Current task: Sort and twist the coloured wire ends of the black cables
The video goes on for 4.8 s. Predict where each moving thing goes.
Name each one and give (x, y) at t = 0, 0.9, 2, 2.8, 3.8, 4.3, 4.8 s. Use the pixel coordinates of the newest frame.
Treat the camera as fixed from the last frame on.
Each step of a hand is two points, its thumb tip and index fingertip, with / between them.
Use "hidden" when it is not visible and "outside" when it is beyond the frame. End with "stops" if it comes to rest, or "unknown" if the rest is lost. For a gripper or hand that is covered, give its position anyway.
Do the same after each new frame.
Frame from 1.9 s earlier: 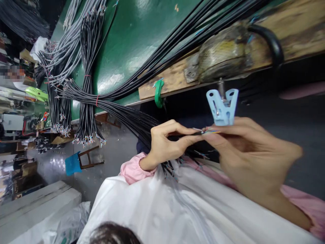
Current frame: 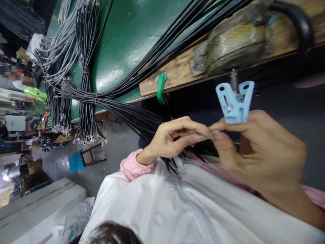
black cable bundle with red tie and coloured wire ends: (96, 99) (96, 98) (95, 99) (97, 104) outside (89, 93) (95, 90)
left hand: (208, 137)/(211, 139) (241, 156)/(205, 147) (244, 157)/(213, 147) (151, 69)/(132, 71) outside (169, 137)/(176, 142) (203, 148)/(218, 139)
right hand: (211, 128)/(208, 132) (252, 98)/(219, 112) (223, 129)/(218, 134) (166, 158)/(159, 131) (204, 193)/(180, 171) (188, 171)/(180, 162) (195, 146)/(203, 149)

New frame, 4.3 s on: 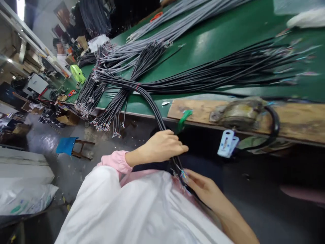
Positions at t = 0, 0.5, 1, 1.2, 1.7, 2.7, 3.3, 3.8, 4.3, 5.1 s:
black cable bundle with red tie and coloured wire ends: (137, 87) (138, 89) (142, 87) (143, 86) (143, 86) (143, 85) (145, 86) (144, 85) (146, 85) (151, 81)
light blue twisting clip: (227, 144) (227, 144) (227, 144) (227, 144) (227, 144) (227, 144) (227, 144) (227, 144) (227, 144) (237, 138)
left hand: (176, 148)/(178, 154) (196, 166)/(209, 165) (192, 159)/(191, 150) (194, 164)/(194, 155) (179, 159)/(199, 161) (188, 161)/(191, 158) (185, 162)/(203, 160) (191, 165)/(199, 150) (190, 162)/(193, 161) (240, 162)/(217, 153)
right hand: (178, 173)/(170, 172) (187, 168)/(191, 174) (203, 155)/(199, 155) (202, 152)/(199, 153) (206, 153)/(205, 158) (213, 151)/(205, 153) (203, 148)/(195, 155) (203, 151)/(200, 156) (214, 147)/(207, 161) (256, 121)/(218, 137)

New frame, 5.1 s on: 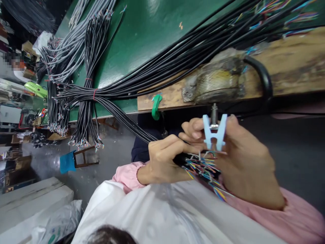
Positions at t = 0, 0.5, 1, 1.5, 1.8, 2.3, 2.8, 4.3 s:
left hand: (230, 174)/(201, 156) (219, 175)/(199, 158) (186, 171)/(189, 155) (180, 178)/(171, 165) (185, 163)/(172, 160) (187, 177)/(179, 159) (187, 177)/(180, 157) (182, 169)/(180, 157)
right hand: (229, 115)/(194, 135) (231, 129)/(207, 147) (213, 148)/(214, 153) (186, 149)/(186, 148) (188, 142)/(186, 141) (193, 158)/(207, 158) (187, 153)/(213, 156) (203, 159)/(190, 163)

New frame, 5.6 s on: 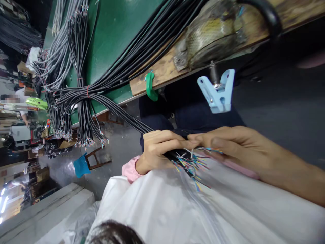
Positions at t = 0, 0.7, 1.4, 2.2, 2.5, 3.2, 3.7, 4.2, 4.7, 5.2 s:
left hand: (203, 166)/(192, 147) (189, 159)/(192, 149) (194, 167)/(189, 148) (207, 144)/(198, 135) (199, 137)/(200, 133) (228, 148)/(205, 130) (232, 144)/(204, 126) (238, 146)/(206, 123) (219, 147)/(203, 133) (208, 147)/(210, 129)

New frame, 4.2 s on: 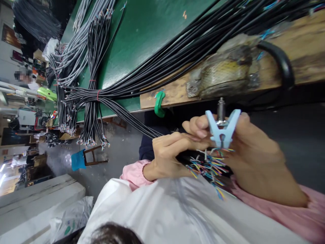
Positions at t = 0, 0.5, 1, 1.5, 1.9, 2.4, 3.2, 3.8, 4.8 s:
left hand: (230, 179)/(207, 149) (213, 174)/(201, 156) (202, 173)/(208, 156) (188, 176)/(184, 154) (200, 183)/(187, 156) (196, 163)/(190, 152) (197, 179)/(194, 159) (183, 165)/(182, 164) (178, 154)/(179, 160)
right hand: (232, 116)/(200, 134) (220, 138)/(210, 143) (226, 147)/(229, 150) (194, 159)/(197, 166) (192, 161)/(194, 161) (209, 157)/(211, 158) (200, 172)/(188, 171) (197, 163)/(192, 160) (191, 155)/(191, 154)

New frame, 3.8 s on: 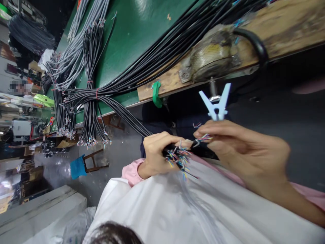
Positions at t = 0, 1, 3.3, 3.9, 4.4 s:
left hand: (188, 144)/(187, 148) (182, 137)/(183, 146) (183, 147)/(192, 148) (204, 150)/(195, 144) (191, 147)/(193, 142)
right hand: (202, 138)/(197, 139) (194, 134)/(194, 135) unknown

